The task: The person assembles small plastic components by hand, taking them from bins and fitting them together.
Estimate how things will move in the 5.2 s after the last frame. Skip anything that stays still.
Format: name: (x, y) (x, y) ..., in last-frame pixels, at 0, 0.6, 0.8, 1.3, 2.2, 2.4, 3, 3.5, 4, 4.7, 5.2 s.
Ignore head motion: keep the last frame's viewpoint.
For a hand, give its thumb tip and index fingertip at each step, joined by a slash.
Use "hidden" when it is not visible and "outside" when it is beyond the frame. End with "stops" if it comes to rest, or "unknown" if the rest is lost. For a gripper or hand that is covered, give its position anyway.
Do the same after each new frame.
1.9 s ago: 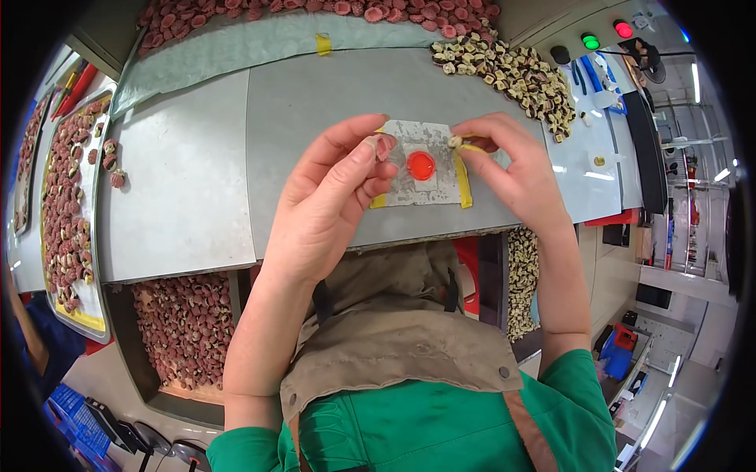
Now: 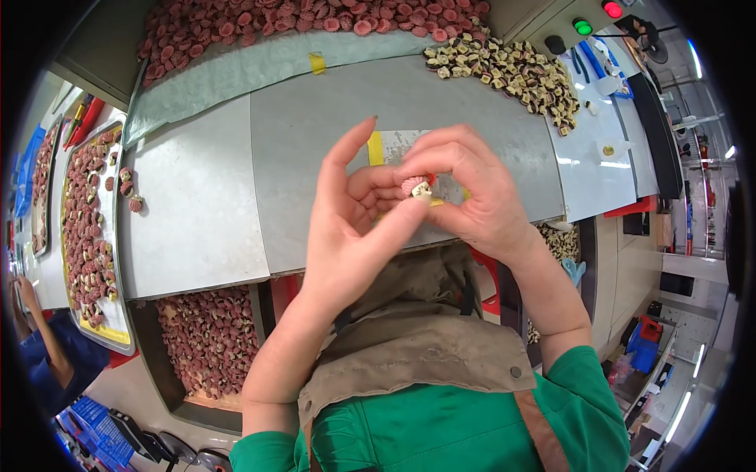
pink plastic cap: (412, 185) (190, 190) (137, 198) stops
pink plastic cap: hidden hidden hidden hidden (386, 179) (390, 180) (396, 187) (413, 201) (289, 188) (130, 186) (130, 186)
cream and brown figurine head: hidden hidden hidden (468, 125) (419, 190) (426, 182) (409, 194) (424, 208) hidden hidden hidden
pink plastic cap: hidden hidden hidden (366, 49) (360, 83) (360, 83) (360, 83) (360, 83) (360, 83) (354, 102) (374, 177)
left hand: (414, 196)/(372, 127) (220, 164)/(211, 136) (237, 102)/(237, 69) (368, 65)/(369, 53) (375, 192)/(387, 164) (375, 190)/(389, 166) (393, 199)/(390, 167) (424, 221)/(392, 158) (243, 178)/(234, 150) (377, 110)/(370, 99) (371, 181)/(375, 148)
right hand: (406, 202)/(409, 171) (450, 97)/(446, 75) (452, 78)/(451, 64) (471, 141)/(471, 117) (435, 195)/(422, 180) (440, 195)/(428, 177) (410, 212)/(413, 174) (415, 216)/(420, 198) (457, 122)/(453, 96) (448, 85)/(451, 66) (455, 136)/(445, 117)

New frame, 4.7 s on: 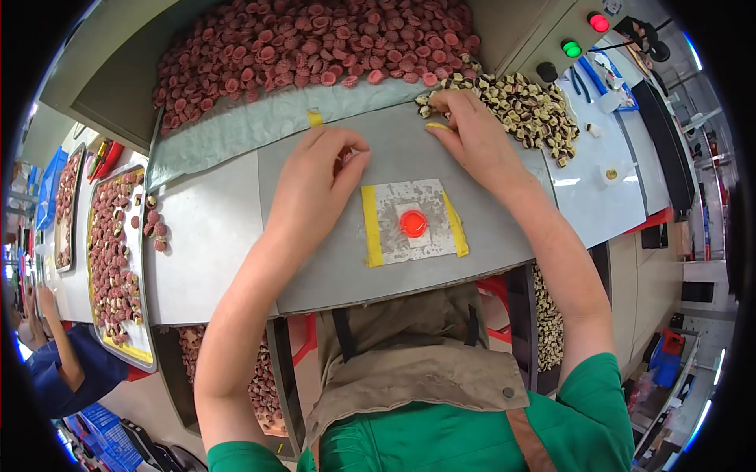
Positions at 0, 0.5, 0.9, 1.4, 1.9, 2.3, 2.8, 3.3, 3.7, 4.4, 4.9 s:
pink plastic cap: (346, 151) (365, 222) (362, 236) (362, 215) (371, 217) (374, 214) (385, 216) (381, 217) (394, 232) (234, 209) (158, 200)
cream and brown figurine head: hidden (436, 175) (432, 184) (431, 191) (408, 231) (396, 235) (399, 235) (362, 234) (376, 256) hidden hidden
left hand: (362, 162)/(356, 152) (352, 234)/(358, 201) (350, 250)/(358, 218) (323, 233)/(343, 205) (332, 239)/(348, 211) (332, 243)/(346, 213) (343, 243)/(357, 212) (346, 246)/(353, 217) (360, 259)/(345, 199) (302, 241)/(295, 215) (335, 102)/(333, 85)
right hand: (433, 127)/(434, 108) (441, 178)/(430, 161) (440, 197)/(434, 173) (444, 196)/(432, 181) (423, 237)/(414, 219) (412, 245)/(401, 227) (408, 247)/(403, 224) (368, 251)/(368, 223) (361, 279)/(368, 240) (420, 199)/(418, 177) (440, 154)/(433, 141)

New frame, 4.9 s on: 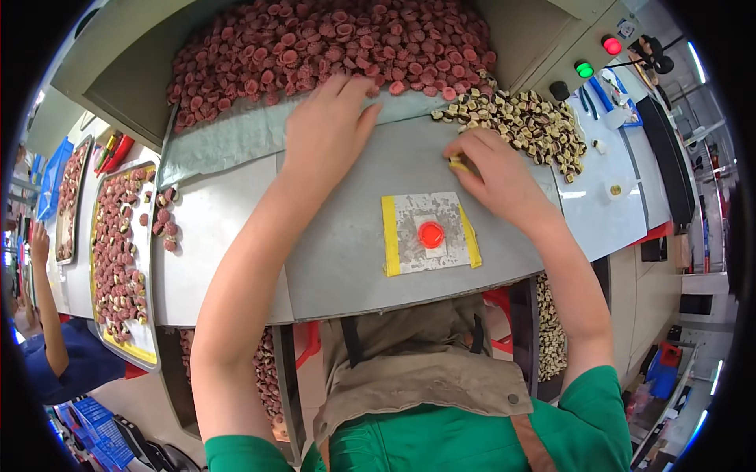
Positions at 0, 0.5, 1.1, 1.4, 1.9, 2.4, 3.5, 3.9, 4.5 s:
pink plastic cap: (371, 90) (347, 184) (393, 230) (388, 229) (389, 228) (387, 227) (410, 237) (424, 250) (409, 257)
cream and brown figurine head: (455, 159) (475, 190) (460, 199) (460, 195) (457, 198) (441, 229) (408, 252) (422, 271) (407, 273)
left hand: (364, 110)/(362, 94) (365, 198)/(371, 172) (378, 247)/(394, 218) (363, 245)/(385, 218) (358, 248)/(376, 219) (368, 259)/(375, 223) (392, 267)/(399, 241) (410, 274)/(382, 215) (405, 274)/(386, 227)
right hand: (462, 168)/(456, 155) (481, 204)/(479, 181) (472, 207)/(465, 192) (468, 205)/(466, 188) (464, 207)/(460, 187) (455, 235)/(447, 219) (415, 269)/(410, 244) (407, 285)/(407, 258) (413, 268)/(409, 247)

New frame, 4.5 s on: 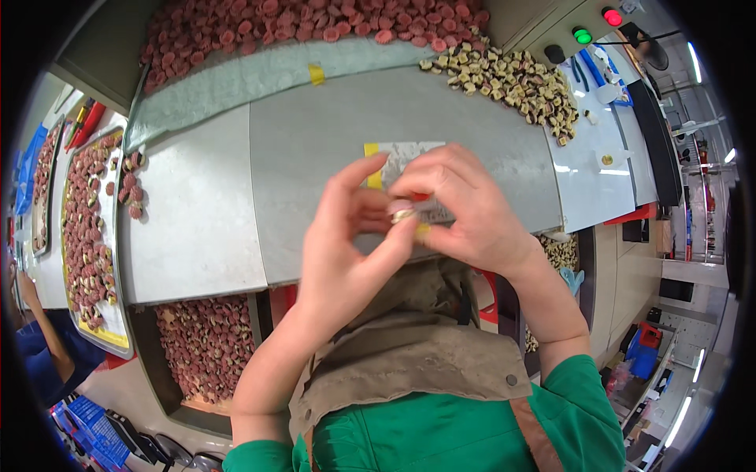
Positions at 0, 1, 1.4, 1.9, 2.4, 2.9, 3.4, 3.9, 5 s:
pink plastic cap: (400, 208) (151, 161) (151, 161) (151, 161) (151, 161) (151, 161) (151, 161) (151, 161) hidden
pink plastic cap: hidden (314, 86) (382, 192) (390, 183) (395, 186) (401, 189) (417, 201) (409, 210) (155, 165)
cream and brown figurine head: hidden (468, 131) (462, 138) (423, 190) (426, 188) (411, 192) (427, 213) (416, 217) hidden
left hand: (402, 217)/(380, 163) (335, 88)/(336, 60) (406, 193)/(404, 173) (369, 194)/(385, 164) (367, 195)/(388, 174) (395, 211)/(396, 179) (410, 214)/(382, 154) (418, 227)/(385, 161) (371, 107)/(374, 88)
right hand: (411, 212)/(408, 184) (478, 143)/(465, 121) (475, 147)/(469, 130) (438, 199)/(430, 181) (436, 202)/(430, 178) (417, 211)/(416, 182) (413, 230)/(417, 194) (418, 216)/(418, 197) (486, 152)/(484, 130)

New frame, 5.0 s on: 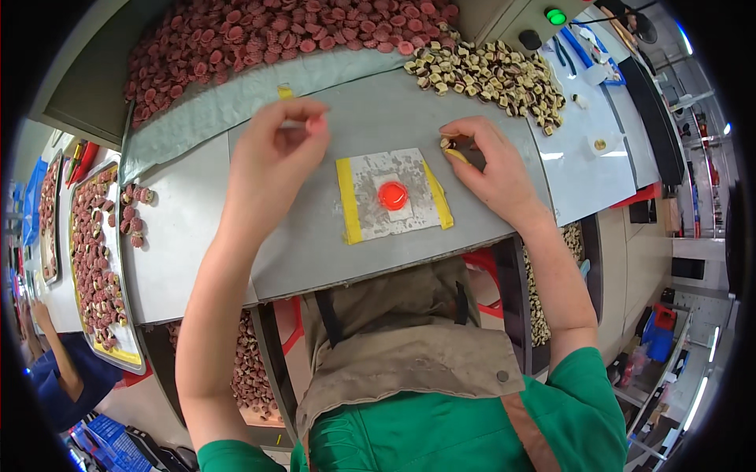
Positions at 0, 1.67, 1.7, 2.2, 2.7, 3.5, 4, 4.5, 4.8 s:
pink plastic cap: (315, 124) (325, 202) (322, 205) (323, 203) (333, 206) (350, 222) (348, 218) hidden hidden
cream and brown figurine head: (446, 143) (404, 174) (395, 185) (378, 207) (342, 206) (359, 225) (351, 226) hidden hidden
left hand: (322, 131)/(324, 111) (301, 211)/(320, 179) (300, 212)/(319, 180) (302, 213)/(319, 182) (314, 214)/(333, 187) (344, 233)/(309, 167) (348, 235)/(315, 171) (207, 170)/(194, 131) (266, 74)/(253, 61)
right hand: (453, 156)/(448, 134) (420, 175)/(411, 157) (414, 185)/(404, 168) (397, 212)/(381, 197) (359, 221)/(347, 194) (345, 249)/(337, 208) (350, 224)/(342, 208) (443, 103)/(444, 87) (446, 127)/(443, 108)

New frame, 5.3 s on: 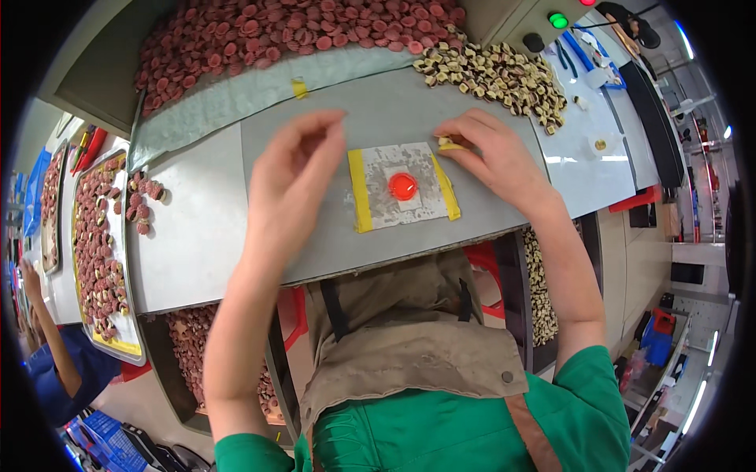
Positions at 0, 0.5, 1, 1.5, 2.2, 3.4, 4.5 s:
pink plastic cap: hidden (343, 182) (340, 182) (340, 188) (346, 188) (367, 209) hidden
cream and brown figurine head: (445, 140) (437, 139) (424, 140) (393, 194) (391, 192) (375, 214) hidden
left hand: (333, 139)/(331, 115) (323, 188)/(339, 157) (317, 190)/(336, 159) (316, 195)/(336, 165) (320, 193)/(342, 165) (375, 222)/(341, 160) (274, 93)/(277, 78)
right hand: (450, 151)/(442, 134) (444, 149)/(435, 125) (439, 147)/(428, 132) (412, 200)/(395, 184) (407, 202)/(394, 183) (365, 228)/(360, 200) (454, 131)/(449, 114)

